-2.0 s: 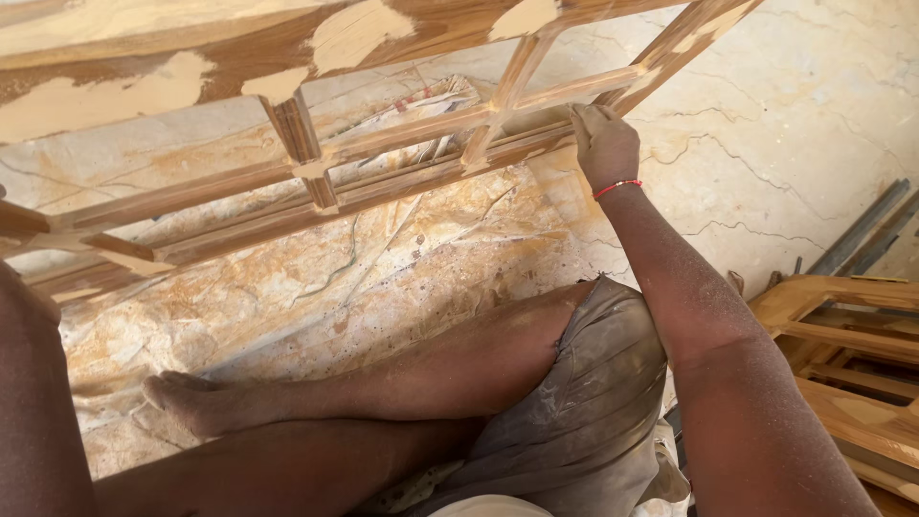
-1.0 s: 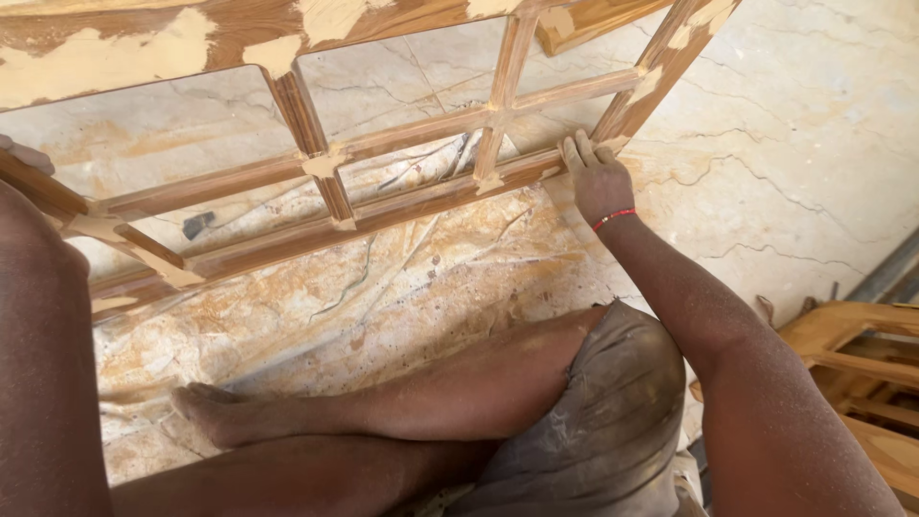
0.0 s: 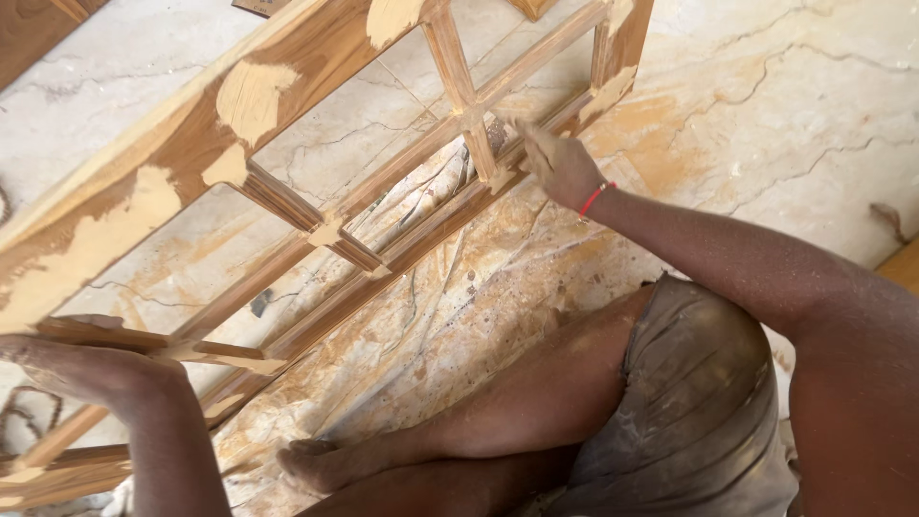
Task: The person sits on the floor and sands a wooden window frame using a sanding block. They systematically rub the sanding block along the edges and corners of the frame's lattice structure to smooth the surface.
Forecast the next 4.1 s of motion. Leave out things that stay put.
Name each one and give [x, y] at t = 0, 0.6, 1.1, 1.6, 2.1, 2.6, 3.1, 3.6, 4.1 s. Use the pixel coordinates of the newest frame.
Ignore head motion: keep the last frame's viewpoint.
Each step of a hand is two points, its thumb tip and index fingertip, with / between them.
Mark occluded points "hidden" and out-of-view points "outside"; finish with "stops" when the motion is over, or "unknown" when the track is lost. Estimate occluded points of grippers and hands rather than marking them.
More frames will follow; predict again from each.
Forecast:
wooden lattice window frame: [324, 233] [306, 241] [336, 246] [343, 224] [331, 221] [347, 235] [340, 248] [298, 281] [321, 257]
small folded red sandpaper: [523, 132] [474, 128] [494, 130] [499, 139] [513, 109] [540, 134] [539, 148] [499, 161] [476, 190]
left hand: [14, 369]/[49, 328] [20, 386]/[102, 345] [177, 360]/[82, 355] [92, 368]/[144, 335] [112, 345]/[164, 316] [122, 320]/[164, 301] [121, 321]/[171, 306] [109, 346]/[163, 313] [139, 304]/[185, 291]
right hand: [527, 150]/[516, 118] [484, 138]/[469, 119] [497, 158]/[495, 115] [494, 147]/[495, 119] [506, 126]/[503, 97] [525, 138]/[520, 106] [526, 139]/[515, 126] [508, 181]/[481, 156] [496, 213]/[462, 180]

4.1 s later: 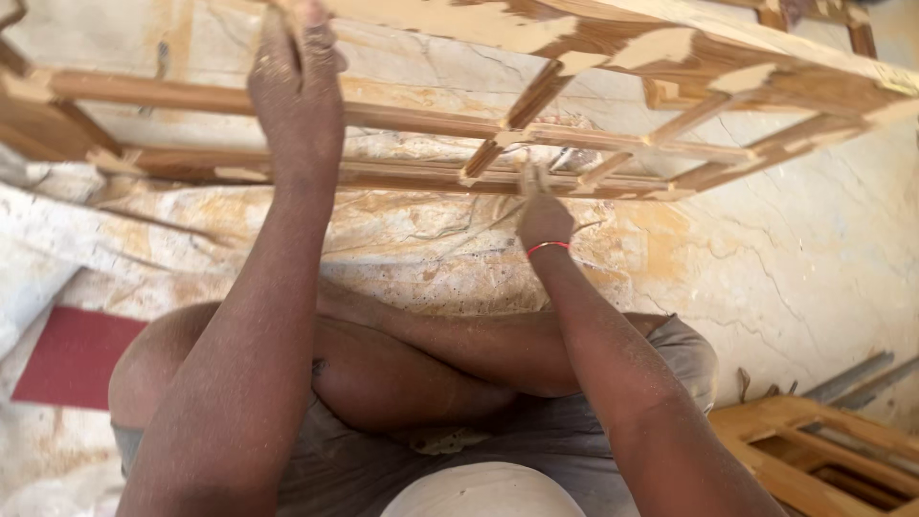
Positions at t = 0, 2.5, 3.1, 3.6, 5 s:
small folded red sandpaper: [533, 174] [538, 153] [635, 52] [634, 62] [565, 95]
right hand: [534, 201]/[527, 158] [524, 135]/[538, 133] [584, 63]/[589, 67] [582, 64]/[586, 67] [547, 68]/[555, 80]

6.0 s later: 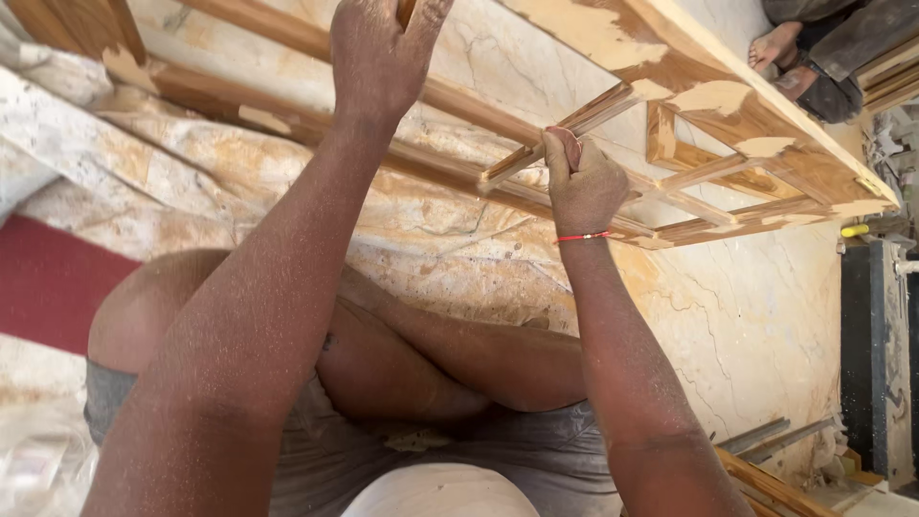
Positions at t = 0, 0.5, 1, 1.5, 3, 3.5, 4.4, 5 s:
small folded red sandpaper: [564, 146] [554, 163] [531, 139] [533, 150] [472, 106] [463, 81] [458, 66] [451, 63]
left hand: outside/[416, 28] [444, 6]/[420, 41] outside/[418, 24] [461, 2]/[427, 24] outside/[426, 19] outside/[433, 2] [463, 1]/[432, 26] outside/[430, 26]
right hand: [551, 134]/[570, 155] [539, 138]/[530, 142] [519, 127]/[509, 139] [525, 129]/[515, 146] [441, 112]/[459, 111] [436, 98]/[455, 91] [416, 79]/[436, 82] [421, 88]/[444, 85]

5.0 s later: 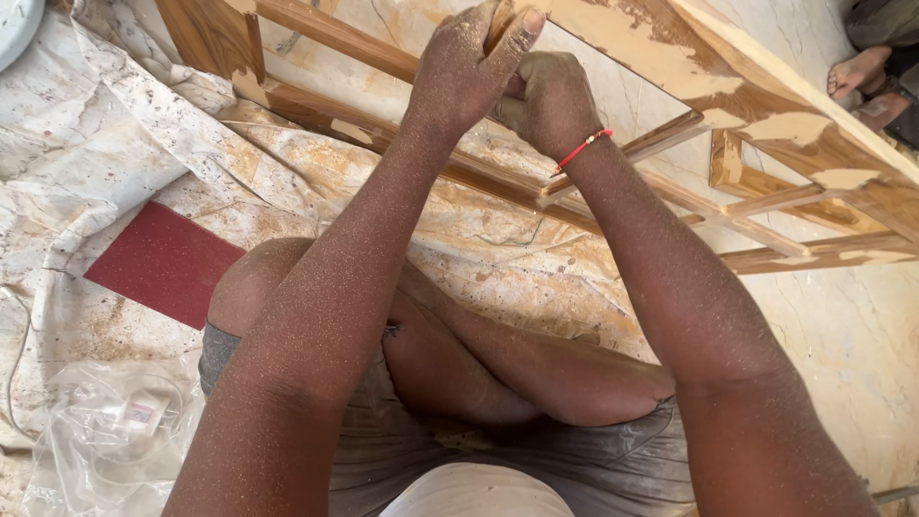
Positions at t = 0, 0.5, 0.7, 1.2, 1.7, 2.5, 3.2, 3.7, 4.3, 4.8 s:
wooden lattice window frame: [610, 161] [605, 167] [601, 172] [607, 168] [602, 162] [593, 165] [598, 162] [596, 157] stops
small folded red sandpaper: [515, 83] [541, 72] [521, 79] [527, 73] [511, 92] [577, 171] [538, 146] [548, 146] [481, 121] [583, 163]
left hand: [534, 27]/[500, 50] [529, 24]/[502, 45] [531, 31]/[502, 46] [532, 31]/[503, 47] [524, 26]/[502, 37] [516, 24]/[493, 45] [524, 23]/[498, 30] [525, 18]/[503, 35] [523, 21]/[495, 36] [516, 24]/[493, 30]
right hand: [486, 105]/[508, 103] [509, 73]/[515, 90] [493, 82]/[501, 91] [486, 82]/[499, 90] [490, 108]/[512, 109] [562, 160]/[592, 177] [516, 144]/[544, 158] [523, 137]/[551, 155] [465, 118]/[485, 118] [551, 157]/[580, 170]

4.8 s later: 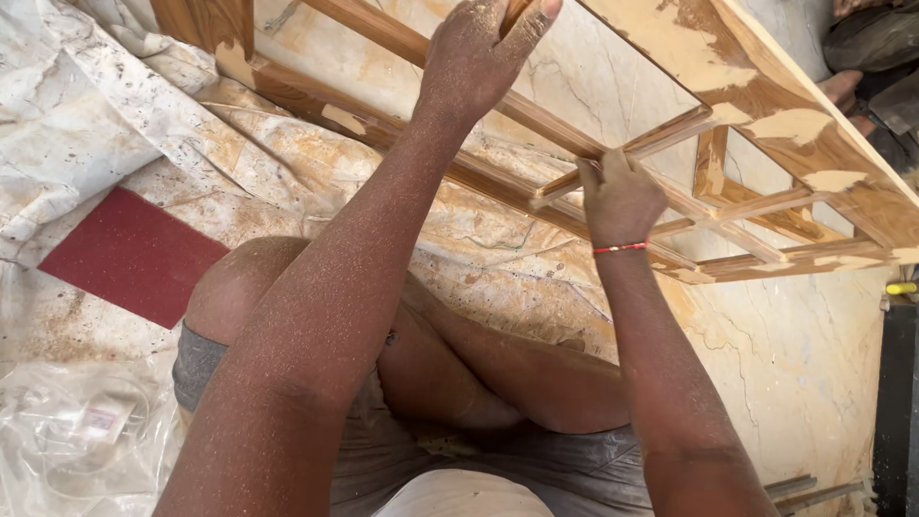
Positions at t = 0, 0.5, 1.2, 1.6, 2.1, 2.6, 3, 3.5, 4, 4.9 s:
small folded red sandpaper: [596, 164] [589, 144] [590, 140] [515, 89] [514, 96] [526, 101] [653, 182] [647, 188] [639, 176] [623, 193]
left hand: [549, 15]/[519, 21] [553, 17]/[520, 16] [539, 13]/[517, 18] [531, 7]/[518, 31] [517, 23]/[518, 14] [541, 4]/[510, 41] [530, 6]/[517, 17] [515, 6]/[512, 9] [519, 12]/[497, 36] [514, 8]/[502, 11]
right hand: [564, 156]/[592, 170] [561, 156]/[597, 160] [572, 157]/[603, 154] [494, 95]/[527, 104] [487, 96]/[520, 115] [503, 99]/[531, 116] [623, 167]/[644, 189] [614, 170]/[624, 182] [608, 171]/[617, 187] [608, 176]/[603, 185]

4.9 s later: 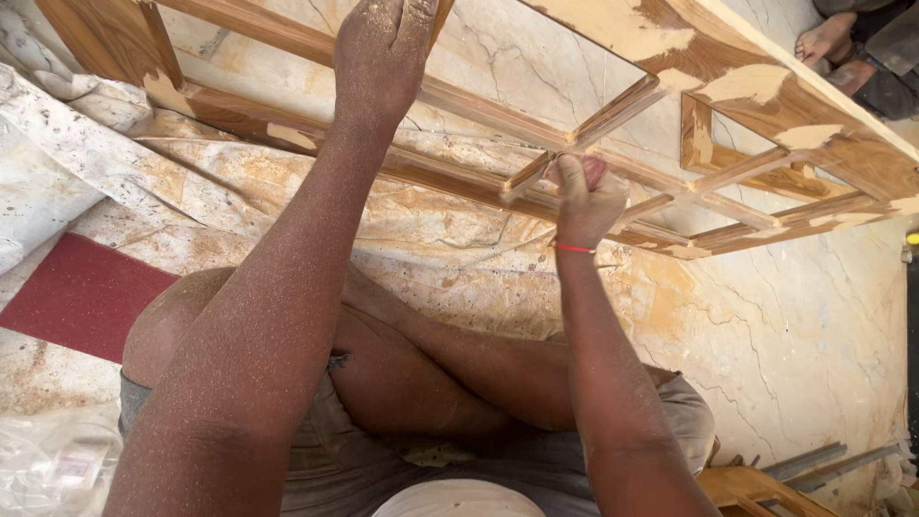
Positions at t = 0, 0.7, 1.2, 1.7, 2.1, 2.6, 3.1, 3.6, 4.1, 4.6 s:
small folded red sandpaper: [584, 171] [588, 173] [567, 170] [624, 199] [674, 217] [669, 217] [630, 254] [618, 241] [626, 226] [616, 226]
left hand: outside [411, 22]/outside [407, 11]/[402, 21] [406, 14]/[397, 37] [401, 14]/[403, 37] [404, 9]/[403, 44] [401, 19]/[401, 24] [401, 22]/[400, 36] [396, 28]/[390, 35] unknown
right hand: [566, 154]/[563, 164] [585, 163]/[580, 176] [569, 166]/[562, 174] [626, 181]/[619, 185] [678, 201]/[666, 203] [678, 205]/[670, 204] [624, 247]/[628, 248] [615, 239]/[617, 238] [609, 217]/[625, 225] [612, 213]/[627, 220]

